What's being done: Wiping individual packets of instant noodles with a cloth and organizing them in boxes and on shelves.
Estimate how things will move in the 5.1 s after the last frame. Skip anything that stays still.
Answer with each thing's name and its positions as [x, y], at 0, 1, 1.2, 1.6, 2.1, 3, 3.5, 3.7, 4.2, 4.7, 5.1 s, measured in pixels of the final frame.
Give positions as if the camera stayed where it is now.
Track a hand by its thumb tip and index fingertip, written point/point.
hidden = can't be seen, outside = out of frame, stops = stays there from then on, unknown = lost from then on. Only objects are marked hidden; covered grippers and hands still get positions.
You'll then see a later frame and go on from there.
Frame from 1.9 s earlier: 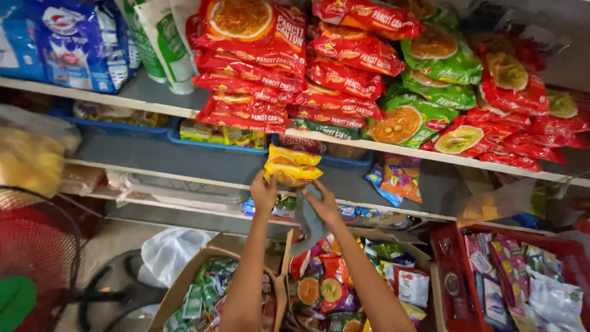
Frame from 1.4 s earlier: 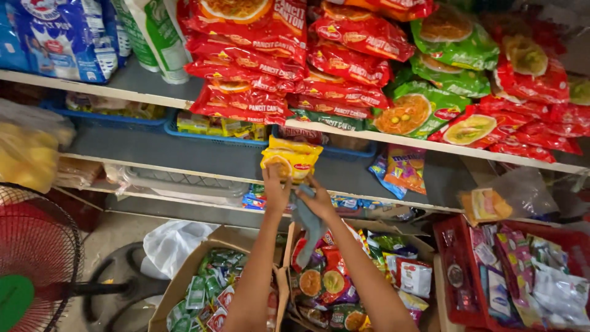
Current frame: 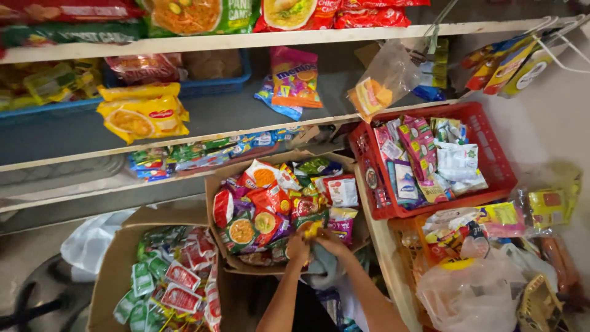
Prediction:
blue-grey cloth: [324, 266] [330, 275] [346, 225] [183, 282] [222, 238] [169, 253] [248, 219] [239, 272] [283, 182] [137, 255] [105, 239]
yellow noodle packet: [308, 232] [261, 229] [234, 219] [235, 181] [212, 257] [205, 242] [201, 233] [195, 250] [173, 234] [191, 262] hidden
left hand: [309, 236]/[304, 232] [249, 228]/[248, 206] [221, 234]/[213, 207] [206, 251]/[206, 214] [222, 287]/[187, 225] [123, 266]/[188, 213] [173, 239]/[157, 210] [172, 247]/[189, 220] [149, 233]/[164, 201] [149, 241]/[188, 209] [87, 253]/[161, 204]
right hand: [314, 237]/[316, 228] [319, 226]/[309, 187] [364, 170]/[355, 158] [154, 295]/[126, 267] [217, 192]/[215, 163] [143, 306]/[164, 201] [237, 199]/[244, 178] [231, 206]/[240, 182] [282, 184]/[298, 139] [120, 261]/[99, 204] [102, 311]/[93, 269]

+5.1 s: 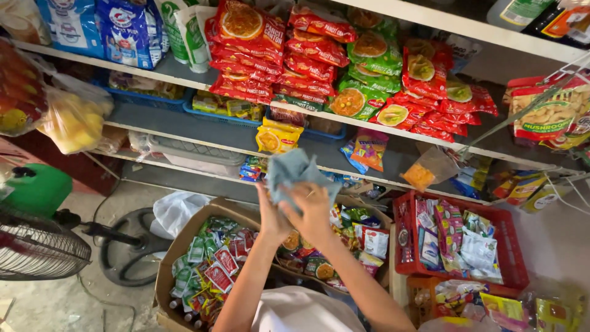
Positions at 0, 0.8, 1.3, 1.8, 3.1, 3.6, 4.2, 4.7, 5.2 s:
blue-grey cloth: [295, 175] [287, 180] [308, 193] [302, 189] [294, 183] [313, 193] [327, 201] [299, 187] [307, 181]
yellow noodle packet: hidden hidden [274, 188] [305, 171] [279, 202] [291, 203] [297, 202] [298, 206] [299, 210]
left hand: [259, 185]/[290, 178] [253, 192]/[285, 180] [265, 184]/[275, 174] [280, 200]/[290, 185] [265, 191]/[282, 178] [273, 192]/[293, 183] [273, 191]/[291, 179] [271, 193]/[292, 184] [278, 194]/[300, 187]
right hand: [283, 201]/[284, 185] [273, 209]/[273, 194] [297, 209]/[302, 199] [279, 211]/[278, 189] [290, 198]/[302, 172] [311, 167]/[313, 162] [328, 168]/[332, 174] [285, 205]/[294, 171] [314, 174]/[313, 165]

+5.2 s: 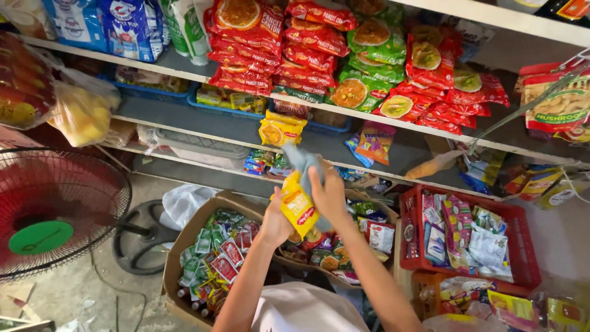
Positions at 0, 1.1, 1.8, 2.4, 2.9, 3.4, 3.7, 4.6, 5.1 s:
blue-grey cloth: [307, 173] [297, 177] [322, 208] [353, 187] [316, 193] [346, 209] [358, 193] [296, 193] [293, 180]
yellow noodle packet: [300, 203] hidden [297, 208] [301, 200] [291, 200] [320, 198] [301, 188] [285, 204] [284, 205]
left hand: [278, 186]/[301, 179] [289, 197]/[291, 182] [278, 188]/[304, 188] [268, 182]/[293, 182] [271, 178]/[299, 176] [319, 211]/[311, 186] [299, 196]/[302, 186] [264, 192]/[290, 180] [310, 223]/[297, 192]
right hand: [314, 166]/[313, 157] [284, 203]/[281, 185] [328, 163]/[331, 173] [377, 170]/[362, 179] [307, 226]/[306, 188] [341, 185]/[352, 174] [376, 175]/[385, 166] [290, 182]/[296, 164] [283, 183]/[290, 164]

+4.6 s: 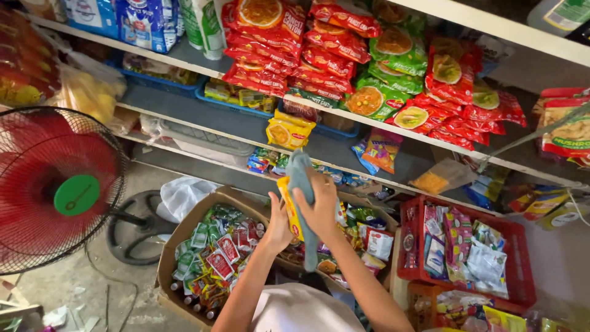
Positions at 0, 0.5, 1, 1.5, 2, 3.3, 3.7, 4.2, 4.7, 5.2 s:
blue-grey cloth: [302, 198] [301, 185] [333, 195] [304, 208] [292, 197] [311, 216] [333, 208] [306, 190] [294, 196] [323, 231]
yellow noodle packet: [289, 207] [289, 209] [300, 206] [276, 193] [274, 180] [296, 220] [301, 212] [277, 189] [278, 172] [277, 176]
left hand: [269, 194]/[296, 184] [314, 229]/[303, 196] [304, 219]/[300, 198] [274, 186]/[289, 177] [259, 185]/[284, 177] [301, 241]/[307, 209] [293, 239]/[294, 205] [277, 185]/[291, 177] [263, 180]/[285, 173] [274, 179]/[277, 170]
right hand: [298, 187]/[305, 169] [290, 187]/[299, 169] [335, 167]/[346, 158] [291, 186]/[301, 164] [288, 222]/[281, 204] [302, 184]/[306, 174] [350, 167]/[348, 166] [299, 177]/[311, 150] [283, 227]/[280, 207] [329, 185]/[326, 181]

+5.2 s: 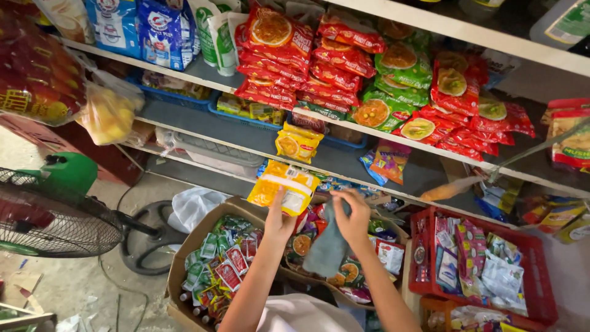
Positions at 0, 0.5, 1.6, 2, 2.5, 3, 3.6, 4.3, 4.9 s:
blue-grey cloth: [328, 242] [325, 239] [343, 214] [313, 194] [293, 215] [336, 212] [316, 215] [341, 239] [323, 239]
yellow noodle packet: [284, 187] [291, 179] [307, 196] [292, 198] [304, 185] [294, 200] [295, 219] [303, 216] [292, 213]
left hand: [281, 190]/[284, 181] [287, 186]/[293, 177] [279, 186]/[305, 180] [268, 191]/[299, 180] [267, 190]/[300, 181] [268, 192]/[296, 184] [283, 204]/[304, 195] [266, 195]/[301, 197] [279, 217]/[279, 209]
right hand: [334, 197]/[332, 192] [317, 203]/[321, 204] [370, 178]/[378, 164] [298, 209]/[302, 186] [288, 237]/[291, 232] [383, 196]/[372, 215] [319, 192]/[326, 175] [330, 214]/[328, 218] [314, 216]/[318, 218]

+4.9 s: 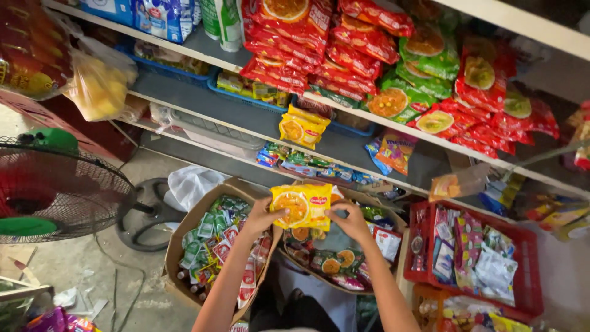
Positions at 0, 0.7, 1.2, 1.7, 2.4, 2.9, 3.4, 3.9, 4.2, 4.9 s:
blue-grey cloth: [334, 236] [310, 169] [309, 170] [311, 172] [319, 174] [351, 235] [360, 274] [352, 287] [348, 265] [387, 215]
yellow noodle packet: [301, 207] [303, 133] [304, 131] [301, 133] [303, 133] [308, 137] stops
dark green noodle packet: [327, 264] [327, 264] [327, 264] [327, 264] [327, 264] [327, 264] [327, 264] [325, 265] [326, 254] [343, 198]
left hand: [288, 211]/[288, 202] [291, 136]/[287, 127] [293, 132]/[288, 119] [289, 133]/[284, 122] [287, 136]/[280, 122] [300, 205]/[299, 204] [314, 235]/[312, 235] [326, 242]/[324, 247] [317, 239]/[317, 237] [332, 198]/[349, 191]
right hand: [325, 212]/[330, 213] [309, 146]/[318, 145] [311, 138]/[319, 141] [309, 142]/[316, 143] [315, 150]/[325, 147] [369, 219]/[372, 218] [356, 256]/[365, 256] [334, 273]/[338, 262] [341, 256]/[348, 249] [401, 210]/[412, 185]

